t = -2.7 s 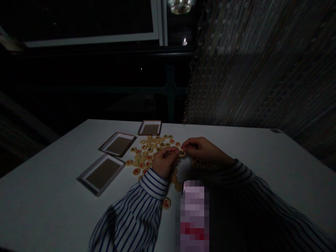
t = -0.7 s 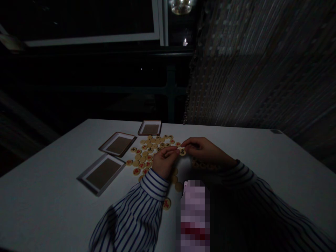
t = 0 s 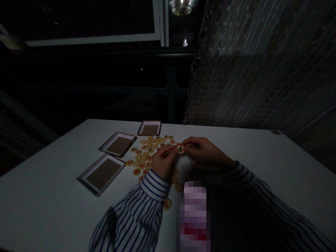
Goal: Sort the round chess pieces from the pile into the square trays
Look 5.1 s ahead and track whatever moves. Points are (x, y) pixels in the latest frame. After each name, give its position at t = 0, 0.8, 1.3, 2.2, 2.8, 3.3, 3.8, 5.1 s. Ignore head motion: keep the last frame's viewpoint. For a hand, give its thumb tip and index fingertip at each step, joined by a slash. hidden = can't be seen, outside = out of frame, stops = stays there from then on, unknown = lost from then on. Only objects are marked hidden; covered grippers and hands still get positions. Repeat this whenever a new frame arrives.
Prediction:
round wooden chess piece with black character: (181, 149) (179, 148) (191, 139) (196, 146) (195, 148) (195, 148) hidden hidden
left hand: (179, 149)/(176, 147) (176, 148)/(177, 145) (180, 155)/(182, 149) (180, 157)/(181, 152) stops
right hand: (184, 149)/(181, 147) (183, 153)/(178, 144) (193, 144)/(191, 136) (195, 148)/(195, 146) (195, 149)/(194, 147) stops

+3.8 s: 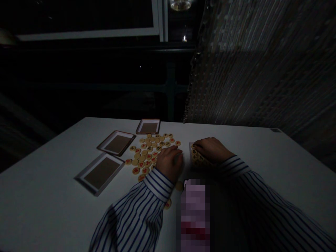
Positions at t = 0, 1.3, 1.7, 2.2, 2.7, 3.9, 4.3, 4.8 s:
left hand: (180, 155)/(182, 152) (180, 156)/(182, 152) (180, 156)/(182, 152) (181, 156)/(182, 152) (181, 156)/(182, 153) (177, 154)/(180, 151) (166, 144)/(165, 141) (149, 123)/(149, 123)
right hand: (196, 147)/(195, 146) (196, 148)/(194, 148) (196, 147)/(194, 147) (198, 146)/(195, 145) (201, 140)/(200, 139) (198, 142)/(194, 140) (199, 141)/(195, 140) (195, 141)/(192, 140)

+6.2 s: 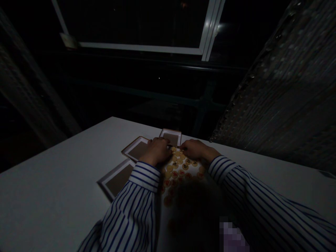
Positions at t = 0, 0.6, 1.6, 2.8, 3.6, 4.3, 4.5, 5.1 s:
round wooden chess piece with black character: hidden hidden (190, 148) (219, 164) (230, 183) (229, 183) (230, 184) (231, 185)
left hand: (172, 150)/(170, 144) (172, 151)/(170, 143) (178, 143)/(178, 140) (219, 160)/(218, 160) (231, 180)/(228, 178) (232, 182)/(228, 179) (233, 182)/(230, 180) (234, 183)/(230, 181)
right hand: (185, 152)/(181, 152) (183, 152)/(182, 150) (191, 150)/(190, 144) (223, 169)/(218, 160) (246, 172)/(238, 169) (233, 183)/(227, 180) stops

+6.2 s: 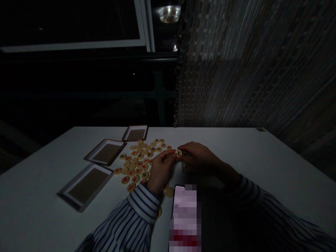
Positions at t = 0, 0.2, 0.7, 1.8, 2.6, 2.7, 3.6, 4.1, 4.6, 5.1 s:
round wooden chess piece with black character: (179, 153) (179, 153) (190, 144) hidden hidden hidden hidden hidden hidden hidden
left hand: (177, 154)/(176, 151) (177, 154)/(176, 151) (183, 163)/(185, 159) (184, 170)/(186, 167) stops
right hand: (180, 158)/(177, 150) (181, 158)/(177, 151) (191, 148)/(188, 142) (192, 150)/(194, 152) (193, 151)/(194, 151) (193, 151)/(194, 151) (193, 152)/(194, 152) (193, 151)/(193, 153) (193, 152)/(193, 154) (193, 149)/(193, 150)

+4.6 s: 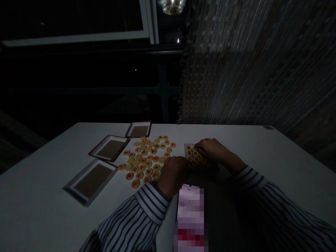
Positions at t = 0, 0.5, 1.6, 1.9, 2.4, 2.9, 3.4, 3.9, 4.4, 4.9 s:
left hand: (188, 168)/(190, 167) (188, 167)/(190, 166) (188, 166)/(190, 163) (186, 163)/(187, 158) (140, 149)/(142, 145) (126, 151)/(127, 146) (126, 154)/(127, 149) (126, 154)/(129, 151) (126, 154)/(130, 151) (126, 151)/(127, 145)
right hand: (198, 149)/(197, 151) (198, 146)/(198, 147) (201, 142)/(198, 141) (199, 143)/(196, 142) (190, 145)/(186, 145) (154, 142)/(155, 143) (136, 148)/(137, 149) (136, 153)/(136, 154) stops

